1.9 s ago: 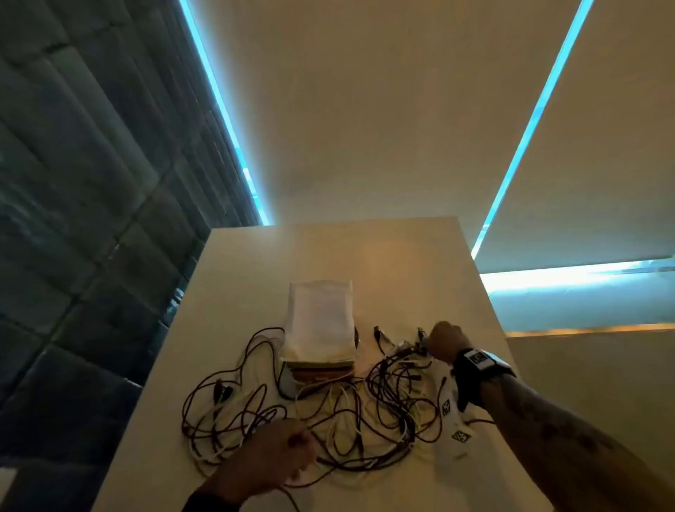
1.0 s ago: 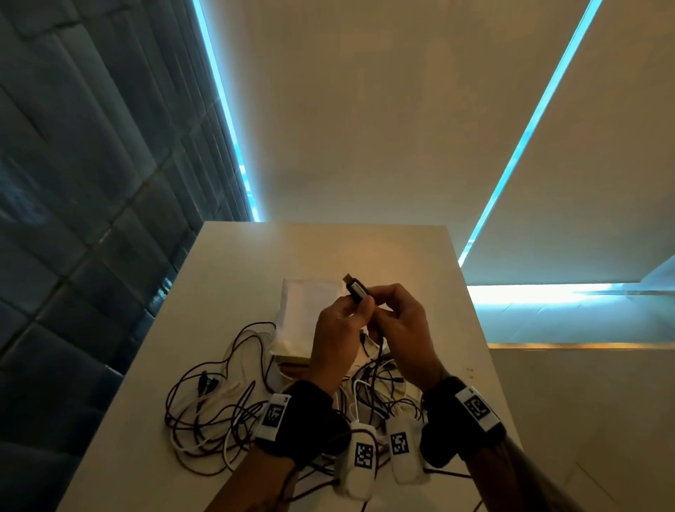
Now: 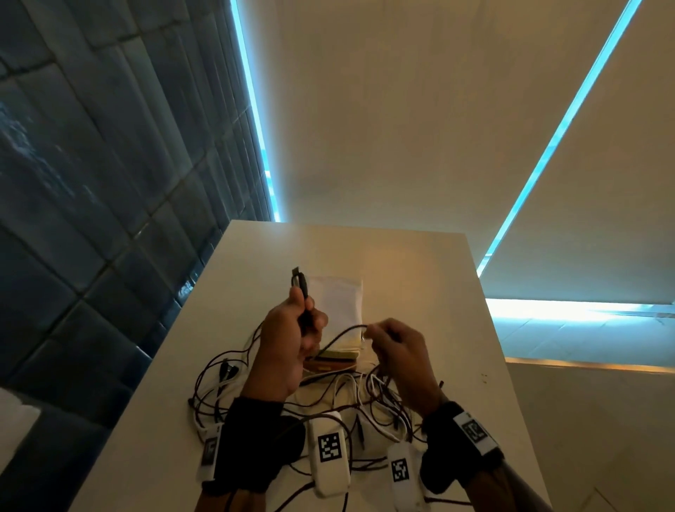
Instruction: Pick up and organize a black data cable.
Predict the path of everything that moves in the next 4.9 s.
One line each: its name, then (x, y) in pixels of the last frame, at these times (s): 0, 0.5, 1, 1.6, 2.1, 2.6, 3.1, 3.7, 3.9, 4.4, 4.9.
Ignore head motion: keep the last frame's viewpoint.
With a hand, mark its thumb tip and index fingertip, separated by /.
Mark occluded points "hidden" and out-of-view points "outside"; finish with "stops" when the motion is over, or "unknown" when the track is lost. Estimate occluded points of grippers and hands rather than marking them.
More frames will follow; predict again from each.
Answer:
black data cable: (325, 346) (338, 339) (315, 342) (314, 309) (313, 314) (309, 309) (317, 308) (305, 313) (298, 326) (319, 306) (299, 297)
left hand: (296, 286)/(312, 305) (307, 270)/(325, 295) (283, 269)/(300, 291) (281, 273)/(302, 291) (265, 268)/(283, 289) (279, 292)/(297, 307) (274, 276)/(293, 296) (260, 283)/(279, 300) (271, 286)/(288, 304) (273, 276)/(291, 298) (248, 274)/(270, 292)
right hand: (371, 327)/(366, 339) (351, 352)/(348, 371) (358, 367)/(354, 383) (336, 339)/(333, 356) (350, 368)/(347, 383) (359, 309)/(353, 319) (340, 355)/(339, 374) (357, 370)/(353, 386) (361, 319)/(361, 332) (329, 347)/(321, 360) (347, 366)/(341, 386)

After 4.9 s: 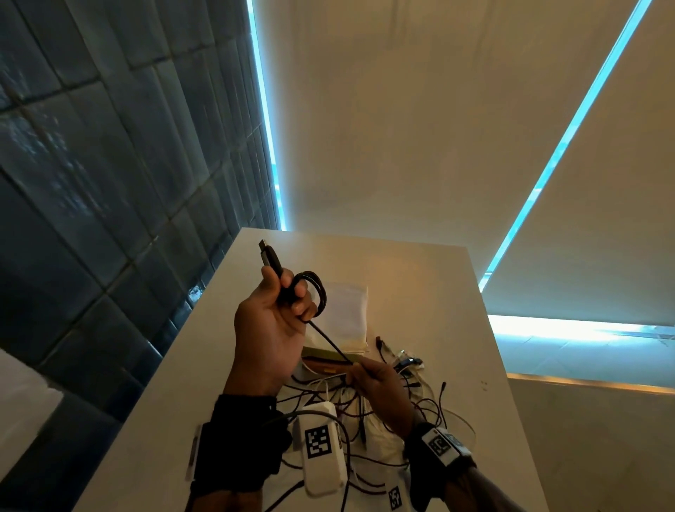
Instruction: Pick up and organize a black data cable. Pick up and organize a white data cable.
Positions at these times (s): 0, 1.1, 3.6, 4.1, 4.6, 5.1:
black data cable: (311, 293) (323, 300) (329, 343) (331, 343) (307, 272) (321, 299)
white data cable: hidden hidden hidden (407, 367) (396, 362) (387, 328)
left hand: (268, 268)/(288, 283) (291, 270)/(304, 292) (283, 259)/(299, 275) (302, 266)/(319, 282) (300, 269)/(315, 284) (323, 272)/(335, 283)
right hand: (352, 363)/(347, 381) (335, 339)/(332, 358) (577, 501)/outside (423, 348)/(422, 355) (409, 356)/(414, 354) (392, 302)/(389, 304)

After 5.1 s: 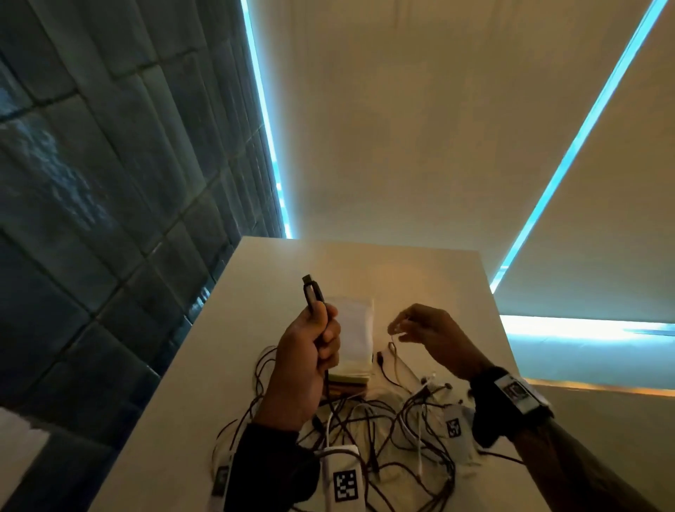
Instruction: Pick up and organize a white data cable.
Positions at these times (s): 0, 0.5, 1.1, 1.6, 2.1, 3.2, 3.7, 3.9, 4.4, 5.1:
black data cable: (320, 333) (319, 325) (318, 353) (302, 377) (290, 366) (294, 358) (298, 370) (292, 375) (282, 383) (295, 372)
white data cable: (395, 354) (364, 375) (332, 328) (326, 366) (304, 319) (321, 313) (312, 326) (311, 327) (302, 341) (314, 329)
left hand: (322, 302)/(335, 313) (340, 313)/(351, 319) (310, 295)/(329, 310) (277, 290)/(291, 309) (283, 302)/(302, 316) (285, 300)/(298, 317) (269, 291)/(279, 310) (267, 293)/(279, 314) (268, 303)/(276, 323) (271, 294)/(281, 314)
right hand: (401, 324)/(397, 327) (347, 318)/(345, 329) (346, 337)/(341, 351) (355, 371)/(356, 389) (339, 320)/(332, 336) (354, 313)/(351, 325) (330, 369)/(328, 386) (340, 375)/(342, 394) (363, 350)/(358, 361) (324, 370)/(320, 384)

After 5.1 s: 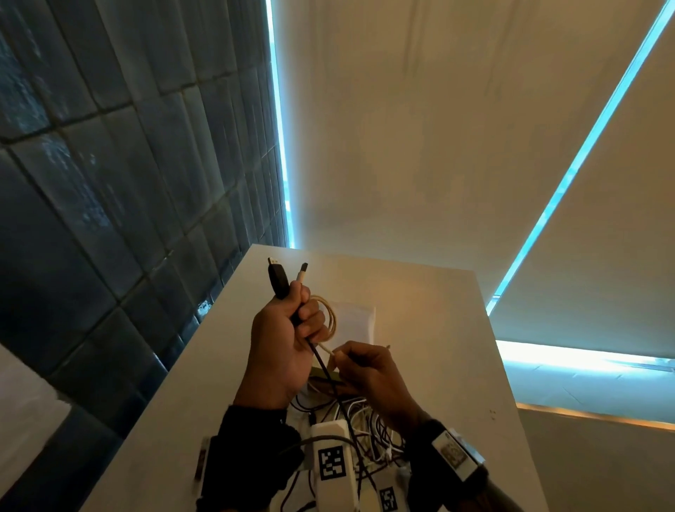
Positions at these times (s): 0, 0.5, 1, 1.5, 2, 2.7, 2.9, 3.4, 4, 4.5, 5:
black data cable: (313, 349) (304, 351) (305, 351) (317, 349) (305, 349) (314, 352) (310, 342) (307, 352) (312, 349) (309, 343) (296, 349)
white data cable: (329, 317) (318, 316) (315, 318) (323, 327) (318, 314) (322, 315) (325, 309) (325, 323) (316, 318) (324, 312) (315, 322)
left hand: (295, 282)/(305, 298) (289, 280)/(298, 296) (297, 292)/(312, 303) (310, 291)/(321, 308) (290, 282)/(299, 299) (293, 288)/(309, 301) (286, 280)/(295, 294) (294, 288)/(301, 305) (296, 291)/(309, 298) (290, 280)/(302, 295) (291, 288)/(300, 304)
right hand: (335, 355)/(331, 367) (349, 378)/(345, 392) (338, 316)/(333, 325) (336, 345)/(330, 356) (345, 378)/(344, 392) (326, 337)/(325, 349) (336, 350)/(329, 362) (352, 390)/(345, 397) (334, 332)/(327, 340) (342, 366)/(337, 374) (355, 348)/(350, 358)

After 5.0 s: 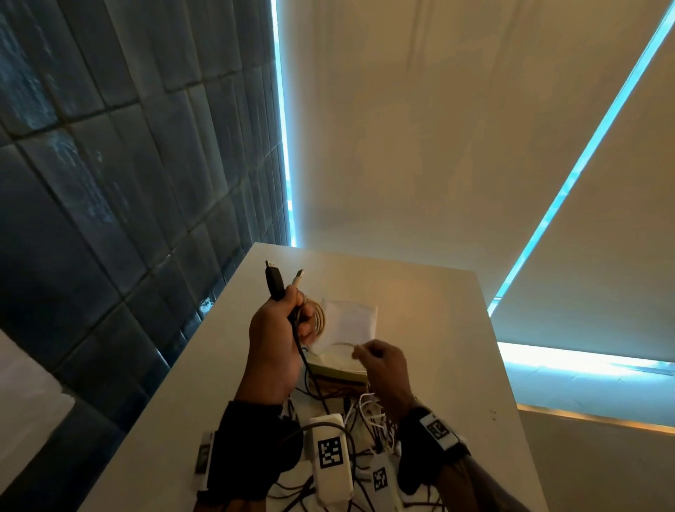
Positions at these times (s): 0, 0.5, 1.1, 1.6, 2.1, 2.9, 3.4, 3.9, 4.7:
black data cable: (299, 346) (313, 349) (309, 347) (303, 352) (319, 341) (300, 338) (313, 330) (302, 325) (306, 338)
white data cable: (317, 320) (317, 321) (324, 316) (319, 322) (323, 307) (313, 307) (317, 303) (316, 293) (315, 310)
left hand: (295, 286)/(304, 301) (297, 291)/(315, 301) (298, 282)/(307, 300) (295, 284)/(303, 302) (296, 279)/(307, 288) (288, 275)/(296, 290) (297, 277)/(314, 285) (284, 268)/(295, 284) (298, 280)/(311, 294)
right hand: (357, 347)/(351, 356) (334, 317)/(327, 326) (345, 368)/(345, 385) (365, 325)/(359, 333) (336, 338)/(331, 351) (364, 357)/(363, 367) (333, 308)/(329, 323) (344, 349)/(340, 365) (353, 286)/(352, 295)

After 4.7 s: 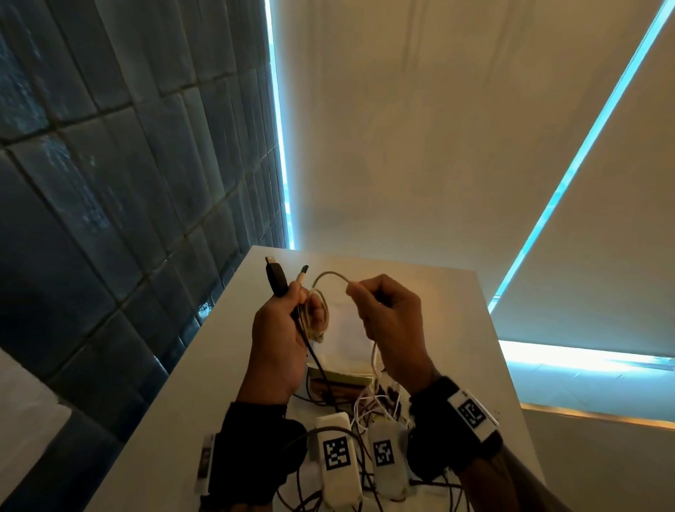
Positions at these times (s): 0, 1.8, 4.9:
black data cable: (307, 342) hidden (403, 347)
white data cable: (315, 314) hidden (421, 349)

